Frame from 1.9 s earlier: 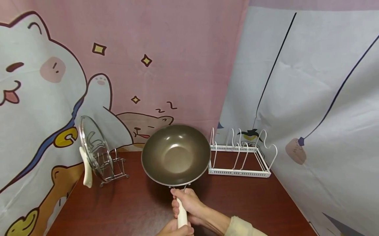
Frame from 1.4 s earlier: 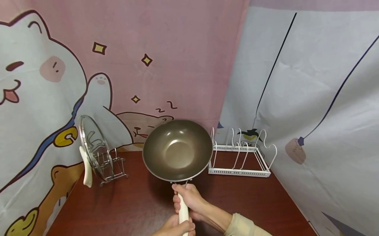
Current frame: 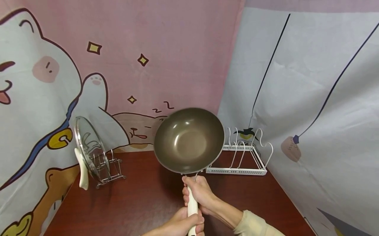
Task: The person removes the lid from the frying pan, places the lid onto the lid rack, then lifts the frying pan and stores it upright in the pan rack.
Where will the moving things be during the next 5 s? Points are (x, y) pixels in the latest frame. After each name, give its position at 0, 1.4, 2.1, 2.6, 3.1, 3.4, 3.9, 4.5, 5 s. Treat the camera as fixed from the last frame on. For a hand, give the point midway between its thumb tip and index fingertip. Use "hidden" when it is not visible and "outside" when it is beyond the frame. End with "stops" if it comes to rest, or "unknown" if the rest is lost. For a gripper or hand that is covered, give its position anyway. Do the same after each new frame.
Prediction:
white frying pan with dark interior: (189, 142) (195, 135) (198, 133) (204, 129) (209, 127) (213, 124) (219, 120) (225, 120) (229, 119)
left hand: (207, 222) (203, 219) (203, 220) (207, 218) (212, 216) (215, 213) (221, 208) (229, 203) (231, 198)
right hand: (187, 184) (191, 182) (193, 182) (198, 180) (204, 177) (208, 175) (214, 172) (221, 169) (226, 167)

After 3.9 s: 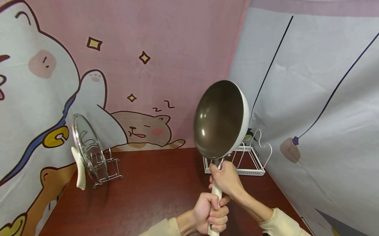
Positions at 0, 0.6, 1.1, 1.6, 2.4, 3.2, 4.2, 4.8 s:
white frying pan with dark interior: (221, 121) (227, 121) (232, 119) (232, 119) (235, 117) (231, 124) (228, 129) (229, 132)
left hand: (223, 209) (231, 204) (234, 199) stops
right hand: (216, 172) (223, 169) (227, 168) (228, 168) (230, 168) (228, 170) stops

